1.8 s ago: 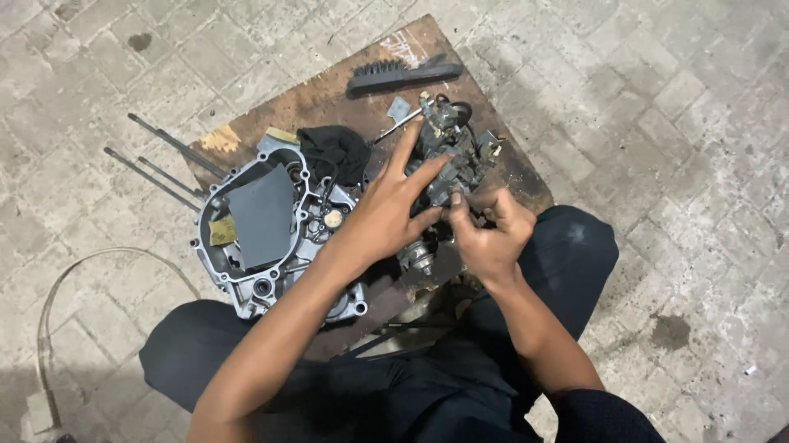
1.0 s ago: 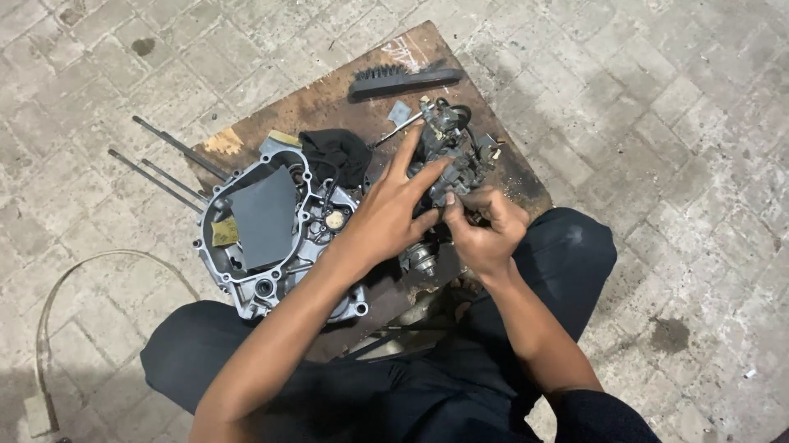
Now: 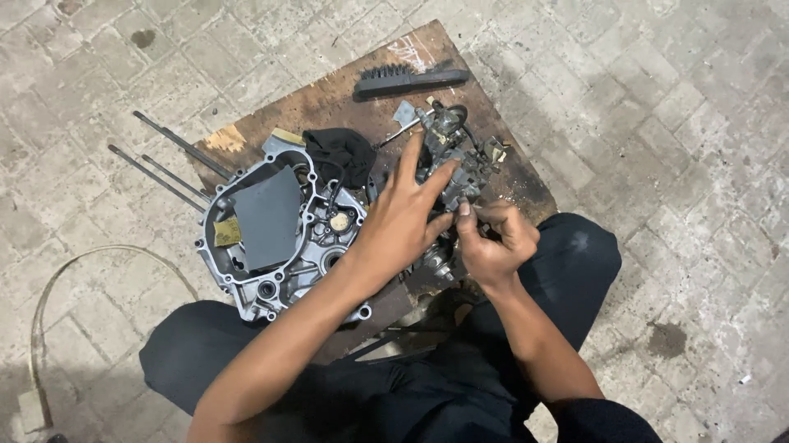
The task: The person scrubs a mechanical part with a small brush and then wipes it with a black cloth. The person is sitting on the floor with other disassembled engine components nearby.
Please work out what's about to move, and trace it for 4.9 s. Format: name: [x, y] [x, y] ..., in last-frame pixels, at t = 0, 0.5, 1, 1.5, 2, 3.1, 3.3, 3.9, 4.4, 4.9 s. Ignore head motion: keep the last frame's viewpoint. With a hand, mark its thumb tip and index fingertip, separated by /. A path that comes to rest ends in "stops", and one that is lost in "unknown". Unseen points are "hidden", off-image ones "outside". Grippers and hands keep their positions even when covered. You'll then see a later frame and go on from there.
left hand: [443, 216]/[452, 167] [443, 217]/[449, 168] [441, 217]/[449, 168] [442, 217]/[450, 164] [445, 220]/[449, 167] [452, 214]/[453, 163] [451, 213]/[452, 164] [455, 215]/[452, 164] [459, 204]/[452, 152] [443, 213]/[446, 144]
right hand: [472, 197]/[475, 215] [469, 201]/[476, 218] [477, 196]/[480, 210] [470, 201]/[477, 212] [481, 193]/[484, 202] [479, 201]/[479, 213] [475, 194]/[474, 201] [484, 198]/[480, 208] [524, 180]/[523, 185] [508, 187]/[502, 179]

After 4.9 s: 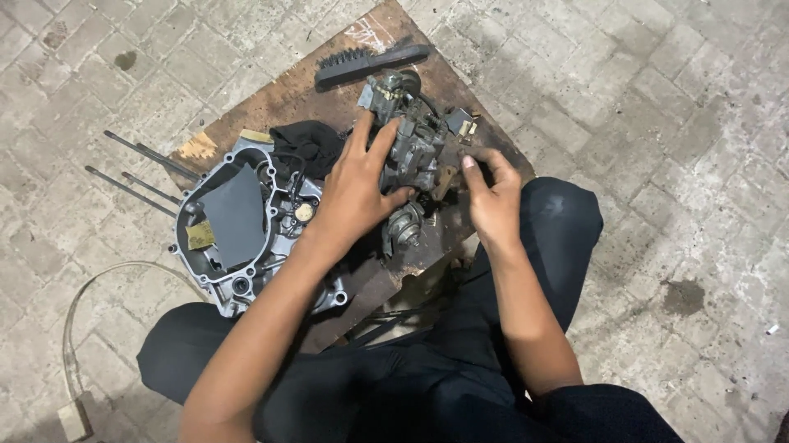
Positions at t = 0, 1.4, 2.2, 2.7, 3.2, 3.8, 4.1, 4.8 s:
grey metal carburetor assembly: [412, 150] [420, 146] [426, 148] [426, 147] [427, 145] [426, 146] [423, 147] [420, 147]
left hand: [405, 191]/[396, 121] [416, 189]/[413, 114] [415, 189]/[417, 116] [413, 188]/[414, 114] [415, 188]/[416, 112] [415, 187]/[414, 113] stops
right hand: [472, 158]/[466, 152] [462, 170]/[466, 149] [446, 178]/[451, 165] [447, 189]/[453, 172] [452, 181]/[456, 166] [462, 166]/[473, 152] [448, 178]/[459, 164] [503, 128]/[513, 121]

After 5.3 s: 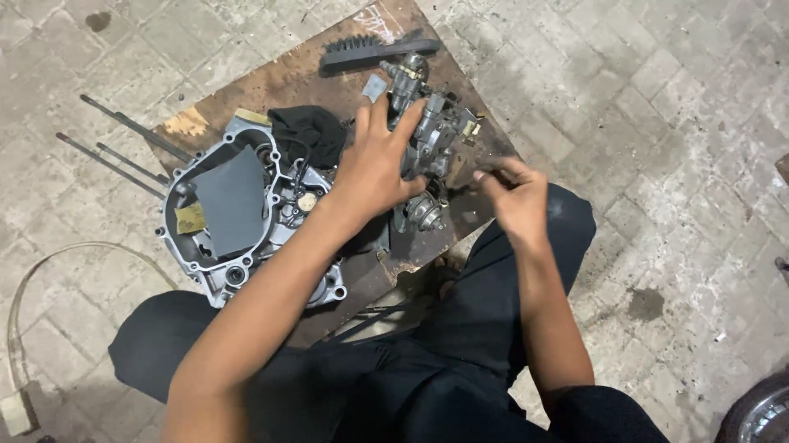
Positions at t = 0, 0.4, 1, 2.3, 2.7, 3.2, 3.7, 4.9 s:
left hand: [416, 181]/[420, 103] [416, 179]/[419, 102] [417, 180]/[417, 101] [415, 178]/[415, 100] [416, 178]/[416, 101] [416, 179]/[414, 104] [415, 178]/[414, 102] [415, 175]/[396, 94]
right hand: [475, 175]/[476, 166] [453, 181]/[463, 172] [472, 160]/[476, 153] [469, 167]/[472, 158] [468, 168]/[469, 162] [458, 170]/[457, 169] [447, 208]/[449, 160] [460, 192]/[445, 160]

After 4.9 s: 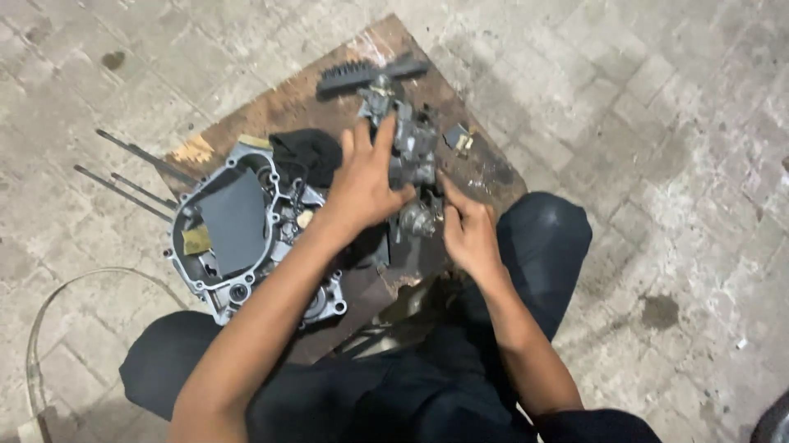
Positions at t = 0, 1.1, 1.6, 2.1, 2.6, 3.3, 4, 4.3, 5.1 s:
grey metal carburetor assembly: [412, 153] [426, 173] [419, 182] [417, 180] [417, 188] [414, 188] [436, 183] [436, 182] [387, 173]
left hand: [410, 191]/[389, 117] [409, 214]/[399, 144] [405, 224]/[403, 155] [404, 224]/[407, 160] [397, 231]/[405, 173] [432, 224]/[404, 167] [400, 219]/[393, 124] [400, 210]/[389, 116] [396, 215]/[387, 119]
right hand: [455, 205]/[439, 175] [451, 220]/[441, 185] [466, 210]/[450, 188] [490, 161]/[473, 155] [461, 198]/[460, 194] [442, 198]/[442, 195] [441, 195]/[443, 200] [461, 182]/[463, 180] [448, 190]/[444, 198]

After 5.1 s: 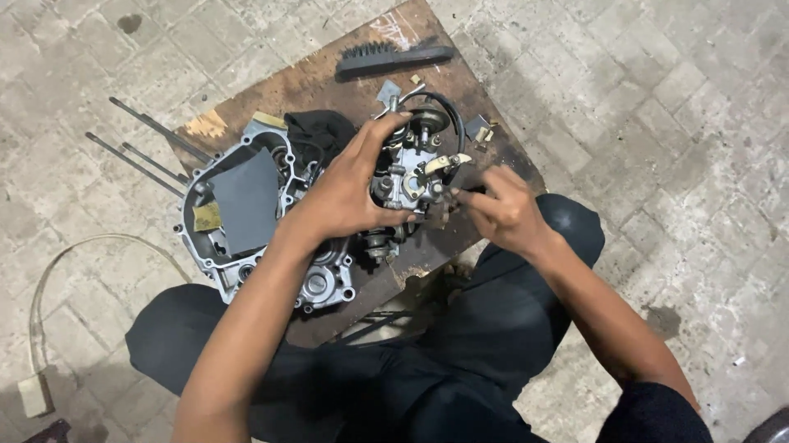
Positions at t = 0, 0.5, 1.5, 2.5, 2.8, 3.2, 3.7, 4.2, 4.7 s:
grey metal carburetor assembly: [407, 180] [408, 181] [424, 200] [463, 328] stops
black cloth: [319, 133] [319, 133] [319, 133] [362, 108] [490, 177] [458, 175] [436, 193] [478, 191] [441, 205]
left hand: [409, 216]/[408, 117] [413, 215]/[407, 113] [450, 229]/[410, 127] [327, 102]/[317, 91] [474, 164]/[516, 112] [419, 167]/[427, 147] [370, 162]/[385, 157] [454, 229]/[472, 206] [415, 222]/[429, 172]
right hand: [465, 193]/[459, 201] [467, 200]/[469, 194] [477, 177]/[468, 180] [667, 159]/[577, 127] [500, 145]/[475, 143] [441, 138]/[434, 189] [447, 175]/[465, 187] [477, 173]/[480, 159] [416, 233]/[420, 211]

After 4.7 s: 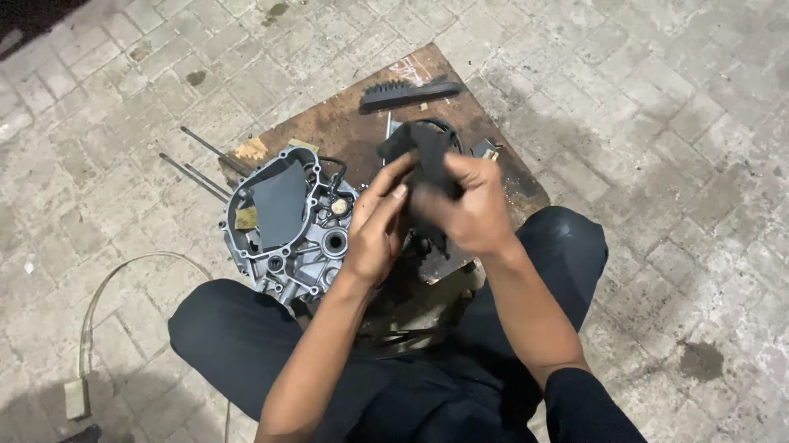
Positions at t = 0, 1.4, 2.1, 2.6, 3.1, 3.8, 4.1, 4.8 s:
black cloth: [423, 166] [384, 172] [386, 197] [371, 181] [391, 169] [417, 190] [412, 193] [391, 177]
left hand: [407, 190]/[422, 157] [427, 207]/[403, 208] [363, 163]/[393, 181] [396, 177]/[384, 153] [422, 222]/[432, 197] [426, 195]/[439, 197] [417, 180]/[429, 206] [405, 209]/[390, 185]
right hand: [406, 195]/[412, 185] [473, 282]/[425, 134] [499, 289]/[400, 168] [506, 253]/[452, 125] [448, 283]/[469, 136] [447, 321]/[449, 166] [446, 312]/[449, 177] [578, 249]/[446, 161]

